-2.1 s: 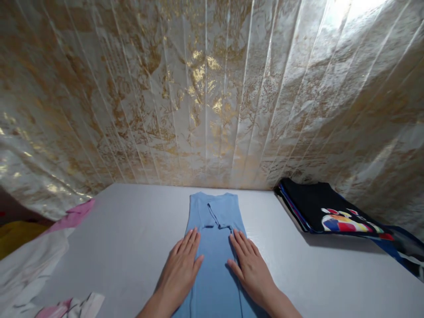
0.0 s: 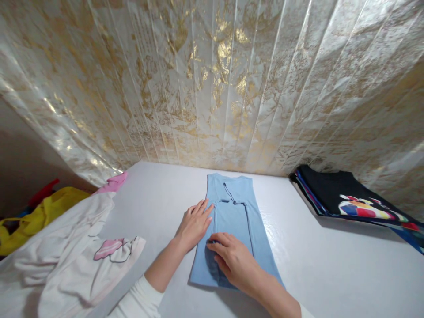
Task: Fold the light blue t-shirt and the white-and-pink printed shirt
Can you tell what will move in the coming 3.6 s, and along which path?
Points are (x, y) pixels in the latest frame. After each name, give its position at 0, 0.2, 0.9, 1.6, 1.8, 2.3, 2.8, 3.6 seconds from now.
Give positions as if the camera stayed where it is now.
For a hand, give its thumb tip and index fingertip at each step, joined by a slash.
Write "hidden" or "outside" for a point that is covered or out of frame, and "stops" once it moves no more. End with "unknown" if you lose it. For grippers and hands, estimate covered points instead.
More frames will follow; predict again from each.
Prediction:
left hand: (211, 217)/(214, 206) (211, 217)/(214, 206) (198, 238)/(204, 239) (190, 261)/(205, 258) (192, 260)/(201, 260) (194, 264)/(203, 264) (193, 272)/(198, 279) (206, 263)/(209, 261)
right hand: (218, 258)/(205, 251) (212, 272)/(203, 277) (217, 256)/(204, 249) (213, 249)/(201, 233) (211, 256)/(199, 240) (214, 251)/(199, 233) (224, 234)/(211, 221) (216, 204)/(207, 198)

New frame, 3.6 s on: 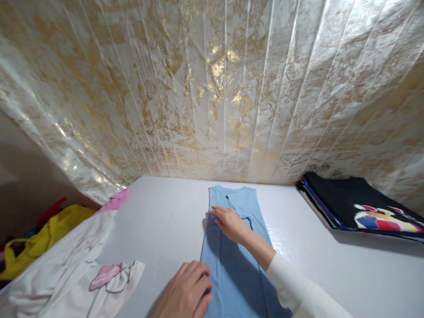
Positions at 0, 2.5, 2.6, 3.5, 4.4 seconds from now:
light blue t-shirt: (236, 250) (234, 236) stops
left hand: (208, 292)/(212, 289) (281, 302)/(274, 292) (274, 298)/(275, 279) (269, 289)/(278, 281) (226, 276)/(228, 241)

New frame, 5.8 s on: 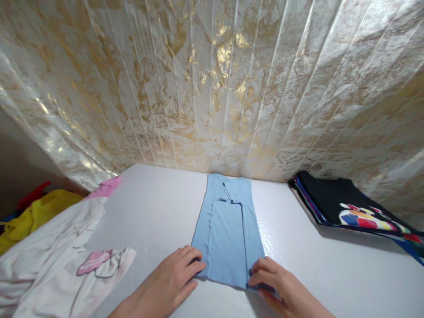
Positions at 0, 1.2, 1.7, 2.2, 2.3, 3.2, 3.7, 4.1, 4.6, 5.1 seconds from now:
light blue t-shirt: (228, 231) (227, 252) (224, 224) (222, 223) (222, 224) (223, 222) (225, 220) (225, 218) (232, 195) (228, 233)
left hand: (194, 282)/(208, 272) (202, 273)/(197, 280) (197, 196)/(198, 190) (196, 199)/(196, 193) (197, 205)/(196, 197) (214, 237)/(217, 219) (211, 190)/(209, 182) (208, 190)/(211, 183) (219, 180)/(221, 179) (206, 280)/(195, 287)

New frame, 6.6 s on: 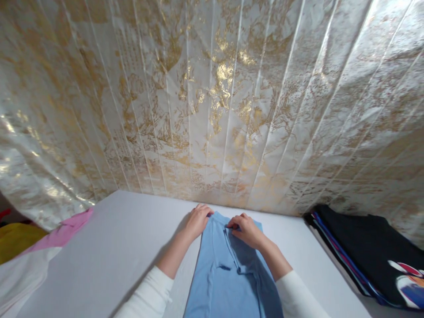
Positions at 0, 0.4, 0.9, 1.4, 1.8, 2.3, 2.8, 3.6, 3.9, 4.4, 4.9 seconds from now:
light blue t-shirt: (231, 277) (232, 278) (230, 276) (232, 279) (233, 280) (232, 280) (234, 282) (233, 278) (235, 282) stops
left hand: (206, 218)/(215, 217) (206, 219)/(215, 218) (207, 217)/(215, 219) (212, 214)/(218, 218) (208, 212)/(214, 214) (216, 236)/(214, 220) (225, 275)/(230, 252) (220, 236)/(218, 220) (230, 253)/(232, 233) (228, 257)/(235, 232) (229, 250)/(238, 243)
right hand: (235, 231)/(228, 229) (272, 236)/(262, 240) (238, 228)/(236, 230) (237, 227)/(235, 225) (237, 236)/(235, 229) (243, 236)/(238, 228) (243, 237)/(239, 228) (240, 235)/(234, 228) (272, 245)/(273, 246) (244, 226)/(241, 225) (260, 222)/(254, 215)

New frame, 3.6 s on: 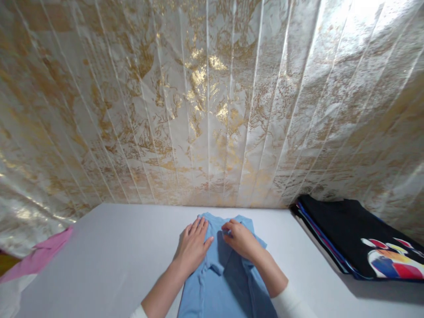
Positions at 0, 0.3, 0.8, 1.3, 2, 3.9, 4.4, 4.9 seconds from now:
light blue t-shirt: (225, 277) (228, 281) (229, 280) (229, 281) (226, 288) outside outside outside
left hand: (211, 237)/(209, 221) (221, 253)/(222, 233) (219, 257)/(225, 231) (219, 250)/(228, 241) (205, 251)/(207, 232) outside outside outside
right hand: (230, 233)/(225, 228) (261, 239)/(262, 240) (233, 224)/(231, 224) (248, 219)/(243, 213) (229, 242)/(228, 224) (181, 272)/(196, 241) (183, 269)/(198, 239) (182, 299)/(195, 258)

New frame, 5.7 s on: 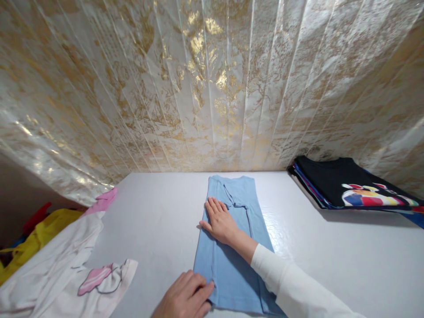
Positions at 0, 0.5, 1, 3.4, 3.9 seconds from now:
light blue t-shirt: (235, 240) (235, 241) (233, 242) (228, 229) (230, 230)
left hand: (209, 302)/(215, 287) (205, 302)/(211, 299) (187, 299)/(202, 294) (228, 277)/(235, 258) unknown
right hand: (199, 223)/(205, 204) (199, 223)/(205, 204) (190, 236)/(200, 209) (229, 181)/(229, 172) (234, 187)/(235, 178)

